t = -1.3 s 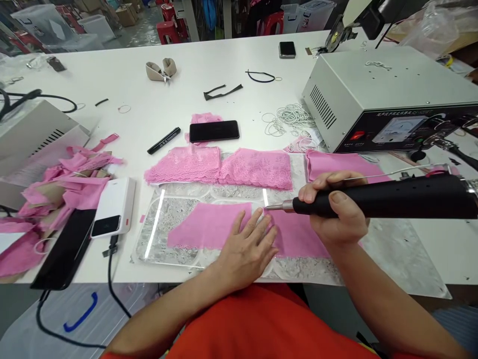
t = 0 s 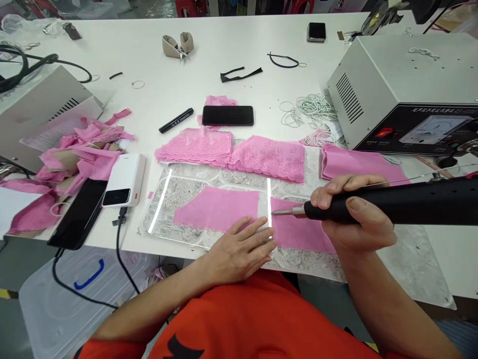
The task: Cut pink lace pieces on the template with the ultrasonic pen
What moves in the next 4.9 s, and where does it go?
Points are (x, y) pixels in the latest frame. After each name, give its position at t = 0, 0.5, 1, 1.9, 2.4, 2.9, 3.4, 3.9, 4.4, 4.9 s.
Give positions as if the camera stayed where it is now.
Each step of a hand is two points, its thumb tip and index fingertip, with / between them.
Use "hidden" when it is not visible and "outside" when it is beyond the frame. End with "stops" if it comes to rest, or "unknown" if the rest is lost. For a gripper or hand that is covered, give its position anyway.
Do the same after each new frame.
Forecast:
black ultrasonic pen: (396, 203) (404, 212) (409, 211) outside hidden hidden hidden hidden hidden hidden
left hand: (269, 256)/(276, 245) (266, 261)/(275, 254) (269, 263)/(276, 255) (274, 230)/(279, 216) (271, 228)/(280, 216) (271, 227)/(280, 215) (270, 227)/(281, 214) (270, 228)/(284, 218) stops
right hand: (350, 199)/(349, 191) (363, 214)/(355, 200) (358, 214)/(352, 204) (382, 189)/(388, 184) (434, 199)/(438, 190) (470, 197)/(477, 194) (453, 195)/(464, 196) outside outside outside

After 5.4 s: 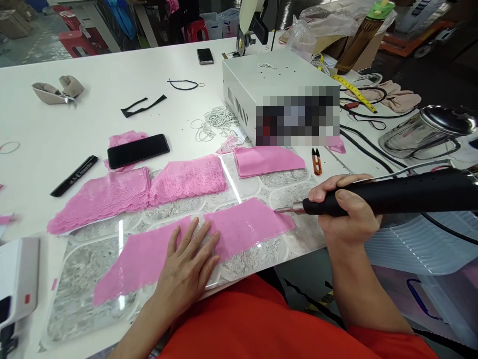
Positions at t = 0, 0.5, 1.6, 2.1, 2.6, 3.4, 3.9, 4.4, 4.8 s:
black ultrasonic pen: (390, 195) (422, 211) (436, 215) (384, 227) (323, 222) stops
lined pink lace piece: (245, 225) (245, 225) (245, 225) (245, 225) (202, 239) (159, 265) (137, 257) (95, 212) (82, 215)
lined pink lace piece: (140, 261) (140, 261) (140, 261) (140, 261) (140, 261) (150, 279) (135, 263) (101, 215) hidden
left hand: (211, 253)/(219, 235) (210, 251)/(219, 235) (215, 261)/(225, 250) (298, 235)/(287, 229) (159, 233)/(163, 234) (112, 305)/(108, 294) (72, 267)/(82, 271) (49, 226)/(56, 228) (162, 206)/(158, 197)
right hand: (337, 192)/(341, 188) (370, 208)/(374, 196) (384, 208)/(390, 196) (400, 217)/(402, 202) unknown

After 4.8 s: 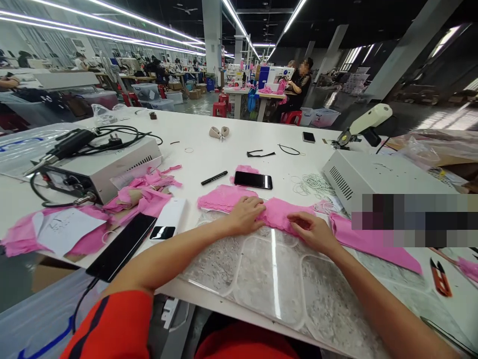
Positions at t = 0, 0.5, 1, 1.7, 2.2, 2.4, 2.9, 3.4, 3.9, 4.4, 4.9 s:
thin pink lace piece: (282, 213) (284, 214) (258, 269) (263, 268) stops
thin pink lace piece: hidden hidden hidden hidden hidden hidden (282, 209) (278, 211) (280, 221) (280, 214) (314, 209)
left hand: (263, 220)/(263, 213) (264, 212)/(263, 216) (238, 243)/(237, 248) (259, 213)/(259, 219) (261, 213)/(261, 219) (261, 216)/(261, 220) (262, 212)/(261, 218) (263, 216)/(263, 217) (268, 216)/(272, 219) (271, 219)/(264, 220) (311, 221)/(302, 220)
right hand: (292, 222)/(286, 219) (296, 229)/(288, 222) (288, 254)/(279, 251) (285, 224)/(279, 223) (285, 224)/(280, 223) (284, 223)/(279, 223) (268, 220)/(269, 221) (271, 216)/(273, 224) (272, 218)/(277, 222) (282, 204)/(285, 209) (331, 201)/(329, 205)

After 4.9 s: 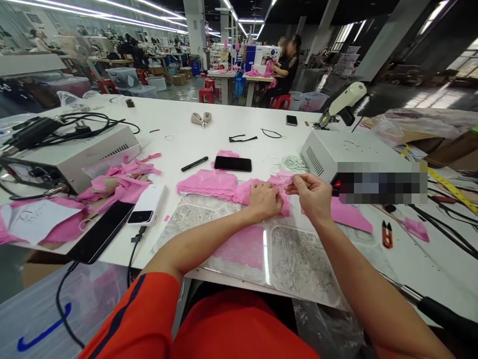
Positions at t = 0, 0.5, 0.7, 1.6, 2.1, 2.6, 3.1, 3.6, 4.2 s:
thin pink lace piece: (282, 185) (319, 255) (318, 256) (322, 258) (322, 258) (322, 258) hidden hidden hidden
plain pink mesh piece: hidden hidden hidden (341, 206) (332, 203) (338, 204) (329, 256) (341, 263) (337, 264)
plain pink mesh piece: hidden hidden hidden hidden hidden hidden (328, 256) (339, 263) (336, 264)
left hand: (281, 197)/(274, 197) (289, 260)/(287, 262) (287, 265)/(288, 263) (315, 202)/(313, 195) (314, 203)/(311, 198) (329, 202)/(323, 206) (306, 255)/(299, 262) (337, 272)/(328, 271) (338, 261)/(327, 259)
right hand: (292, 175)/(293, 180) (358, 278)/(361, 289) (353, 271)/(355, 279) (368, 228)/(363, 232) (326, 210)/(322, 209) (336, 210)/(332, 209) (370, 279)/(354, 270) (391, 293)/(384, 294) (383, 290)/(380, 296)

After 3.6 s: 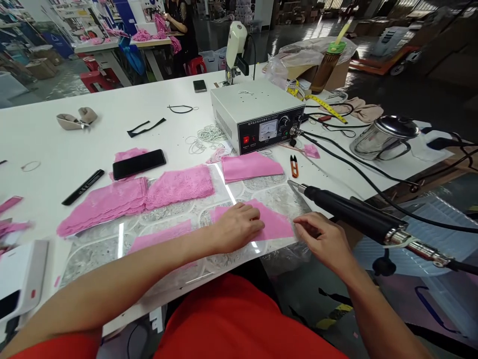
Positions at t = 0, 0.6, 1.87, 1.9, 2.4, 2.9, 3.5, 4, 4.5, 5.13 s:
plain pink mesh piece: (261, 219) (261, 220) (243, 231) stops
plain pink mesh piece: (261, 219) (261, 220) (251, 228) (247, 226) (164, 248) (165, 246) (158, 260) (162, 257) (163, 260) (166, 262)
left hand: (260, 229)/(256, 231) (261, 217)/(256, 219) (255, 215)/(260, 214) (248, 213)/(252, 212) (135, 265)/(142, 265) (128, 267)/(134, 270) (109, 285)/(122, 288) (126, 291)/(143, 272) (129, 294)/(142, 277) (129, 299)/(140, 285)
right hand: (297, 223)/(294, 225) (293, 222)/(293, 228) (260, 220)/(262, 221) (254, 222)/(257, 221) (199, 239)/(200, 244) (204, 239)/(205, 245) (194, 261)/(193, 268) (198, 230)/(198, 231) (196, 230)/(198, 233) (194, 231)/(200, 233)

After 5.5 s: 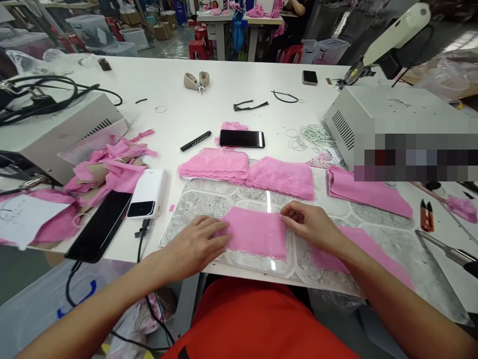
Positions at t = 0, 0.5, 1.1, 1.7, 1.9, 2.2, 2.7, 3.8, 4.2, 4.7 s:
plain pink mesh piece: (252, 231) (251, 235) (249, 236) (248, 235) (246, 237) (247, 236) (248, 235) (258, 222) stops
left hand: (225, 245)/(231, 240) (277, 214)/(283, 203) (277, 215)/(282, 209) (280, 221)/(284, 221) (278, 223)/(282, 224) (278, 220)/(279, 224) (275, 217)/(276, 222) (275, 214)/(280, 213) (328, 239)/(331, 239) (329, 250)/(345, 245)
right hand: (282, 216)/(281, 219) (283, 217)/(280, 213) (283, 228)/(283, 231) (281, 228)/(297, 239) (281, 229)/(291, 240) (281, 232)/(289, 240) (285, 235)/(290, 242) (313, 233)/(313, 243) (423, 271)/(411, 269) (435, 284)/(426, 279)

